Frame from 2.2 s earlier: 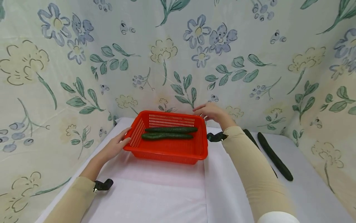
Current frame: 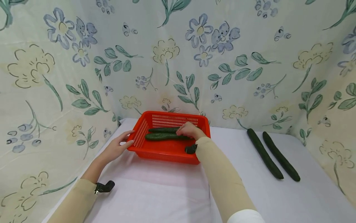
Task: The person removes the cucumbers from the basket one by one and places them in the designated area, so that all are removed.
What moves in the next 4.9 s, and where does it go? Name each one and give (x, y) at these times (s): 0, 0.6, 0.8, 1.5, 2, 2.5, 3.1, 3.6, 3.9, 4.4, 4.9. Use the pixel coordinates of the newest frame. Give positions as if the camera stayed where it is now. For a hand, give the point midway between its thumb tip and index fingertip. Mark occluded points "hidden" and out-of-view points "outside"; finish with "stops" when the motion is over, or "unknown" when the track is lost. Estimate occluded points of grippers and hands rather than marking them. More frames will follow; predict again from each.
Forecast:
dark green cucumber: (170, 136) (170, 138) (170, 139) (170, 143) (170, 143) (170, 143) (170, 144) (171, 140) (173, 132) (182, 118) (202, 112)
right hand: (179, 134) (179, 137) (179, 138) (178, 142) (178, 142) (178, 143) (178, 143) (178, 139) (179, 132) (187, 119) (207, 113)

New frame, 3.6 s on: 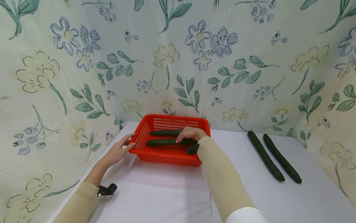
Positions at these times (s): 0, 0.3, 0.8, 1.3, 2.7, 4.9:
dark green cucumber: (172, 142) (174, 134) (182, 121) (202, 114) (244, 142) (246, 151)
right hand: (178, 141) (179, 135) (187, 121) (207, 116) (252, 146) (231, 122)

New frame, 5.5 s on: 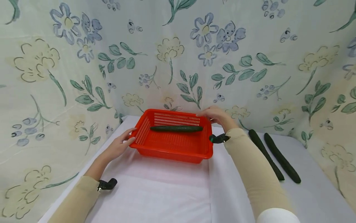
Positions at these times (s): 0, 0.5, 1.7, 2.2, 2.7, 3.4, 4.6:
right hand: (202, 116) (187, 119) (182, 128) (183, 128) (183, 129) stops

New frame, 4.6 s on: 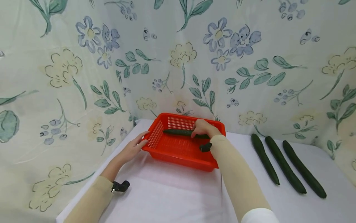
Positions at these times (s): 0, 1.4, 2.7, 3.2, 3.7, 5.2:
dark green cucumber: (187, 133) (184, 134) (184, 133) (186, 127) (194, 114) (246, 143)
right hand: (194, 135) (191, 134) (190, 134) (190, 128) (198, 116) (251, 143)

